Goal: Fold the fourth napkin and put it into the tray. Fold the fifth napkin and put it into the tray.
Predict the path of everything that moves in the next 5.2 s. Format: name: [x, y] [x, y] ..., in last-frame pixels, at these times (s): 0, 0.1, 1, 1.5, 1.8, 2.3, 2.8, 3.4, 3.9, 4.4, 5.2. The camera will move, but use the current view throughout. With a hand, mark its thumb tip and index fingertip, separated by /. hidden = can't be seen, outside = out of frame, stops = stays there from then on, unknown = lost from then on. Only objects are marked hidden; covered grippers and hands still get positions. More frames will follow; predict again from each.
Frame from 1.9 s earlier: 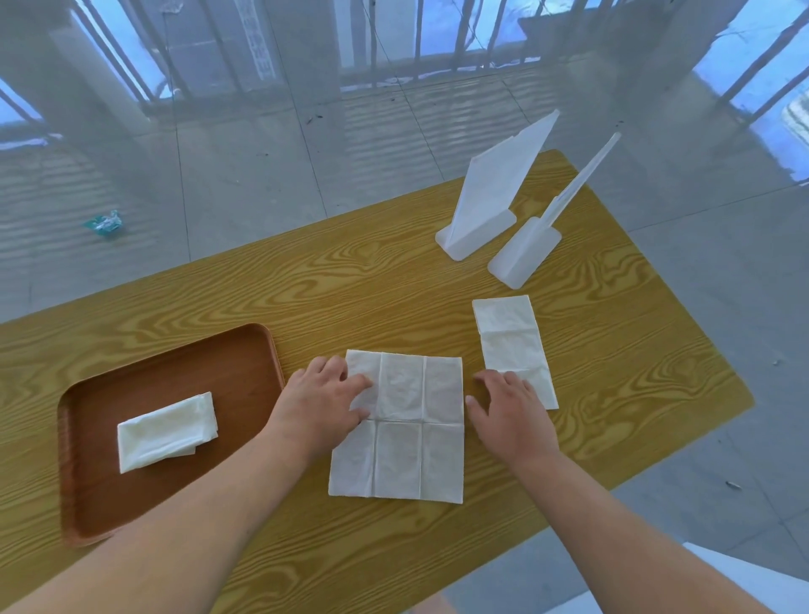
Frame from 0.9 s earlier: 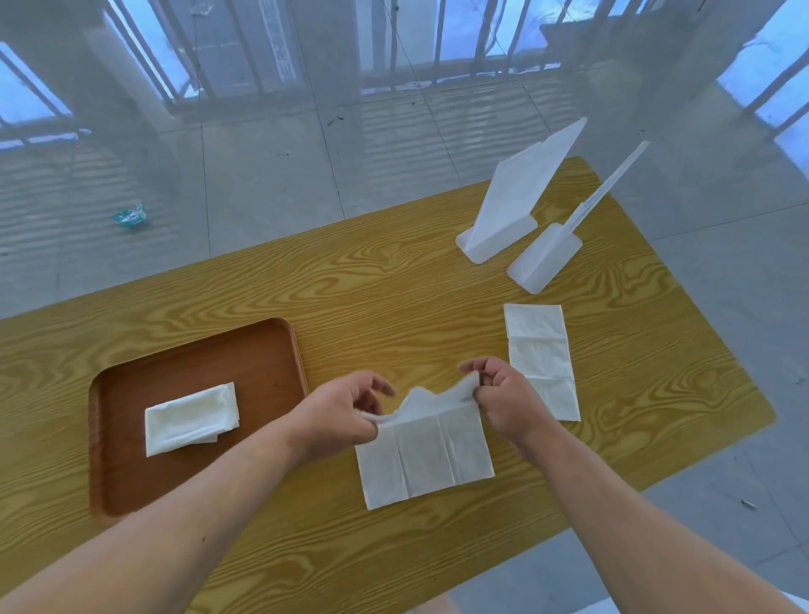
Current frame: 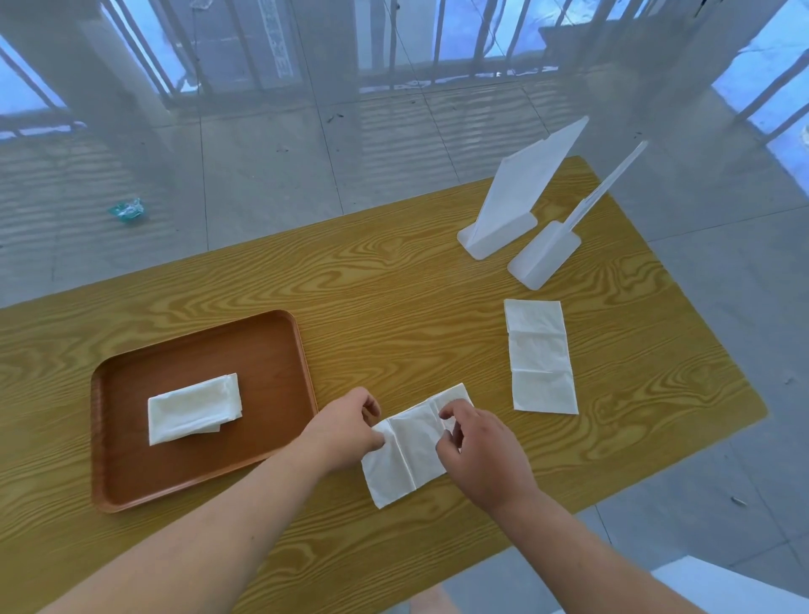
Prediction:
white paper napkin: [415, 446] [417, 443] [419, 384] [401, 391] [397, 389] [398, 385] [396, 383] [361, 388] [278, 391] [214, 404] [190, 408]
left hand: [381, 438]/[378, 418] [384, 434]/[379, 413] [394, 411]/[395, 395] [387, 398]/[387, 390] [386, 403]/[376, 353] [381, 374]/[372, 375] [384, 368]/[390, 374] [332, 375]/[335, 372] [227, 389]/[221, 405] [147, 404]/[140, 424] [285, 382]/[265, 337]
right hand: [443, 434]/[438, 418] [435, 436]/[439, 420] [426, 378]/[413, 381] [413, 395]/[448, 346] [409, 390]/[417, 334] [419, 374]/[421, 380] [405, 375]/[395, 371] [378, 357]/[362, 353] [287, 380]/[285, 383] [220, 392]/[227, 403] [299, 368]/[334, 324]

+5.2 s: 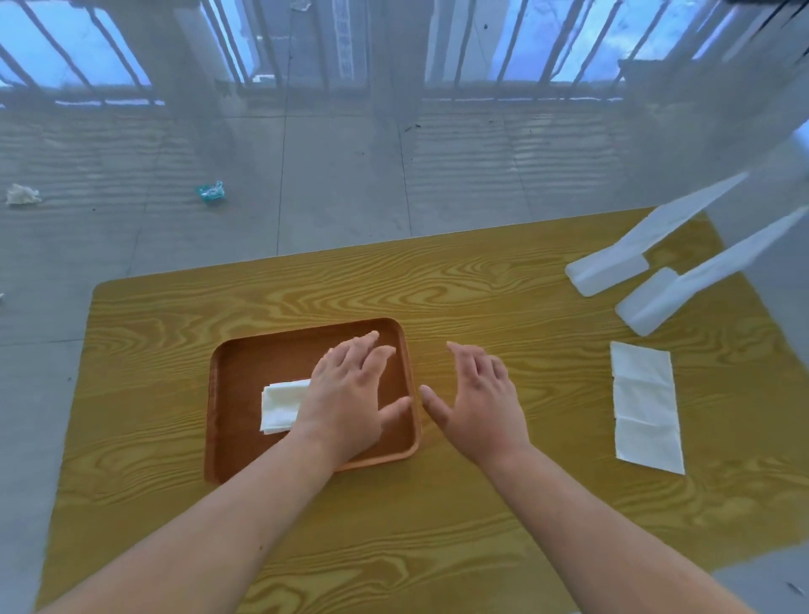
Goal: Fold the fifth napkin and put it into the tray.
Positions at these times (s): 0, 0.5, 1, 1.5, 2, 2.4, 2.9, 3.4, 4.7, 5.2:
white paper napkin: [646, 405] [645, 399] [528, 422] [514, 421] [519, 432] [547, 375] [499, 416] [499, 433] [498, 391] [501, 395]
left hand: [409, 395]/[387, 346] [520, 451]/[510, 390] [505, 443]/[509, 409] [497, 433]/[491, 420] [540, 458]/[525, 406] [539, 341]/[547, 331] [485, 470]/[478, 457] [482, 423]/[467, 419] [511, 406]/[466, 355] [499, 412]/[497, 381]
right hand: [424, 384]/[453, 343] [592, 425]/[631, 392] [550, 454]/[535, 423] [542, 453]/[537, 452] [554, 439]/[554, 441] [601, 360]/[593, 342] [550, 484]/[528, 453] [548, 438]/[543, 434] [530, 410]/[549, 359] [532, 405]/[531, 367]

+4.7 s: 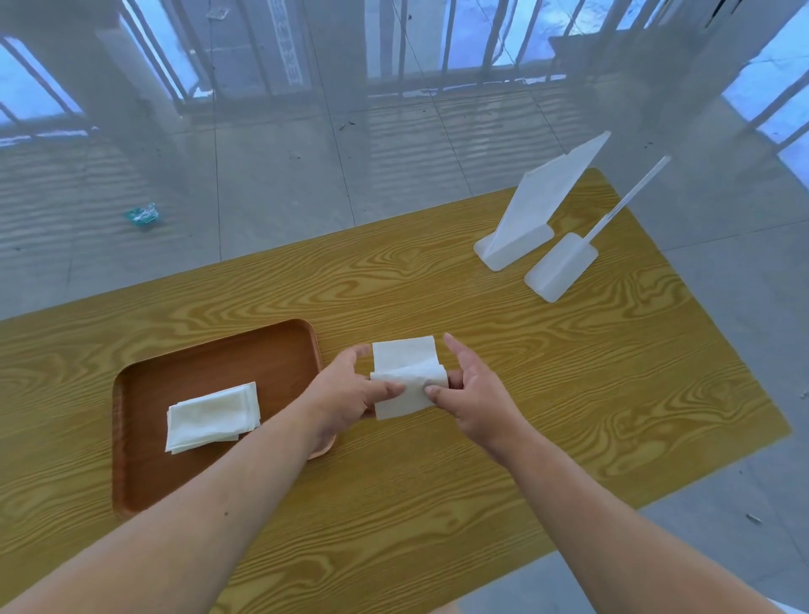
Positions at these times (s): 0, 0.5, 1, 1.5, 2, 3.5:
white paper napkin: [408, 376] [409, 379] [412, 364] [406, 369] [408, 380] [205, 415]
left hand: [406, 389]/[371, 345] [397, 396]/[395, 366] [395, 356]/[391, 357] [390, 361]/[390, 365] [368, 366]/[390, 366] [176, 417]/[160, 424]
right hand: [427, 390]/[448, 337] [430, 385]/[430, 347] [433, 353]/[431, 357] [428, 353]/[420, 356] [430, 361]/[414, 360] [242, 401]/[252, 410]

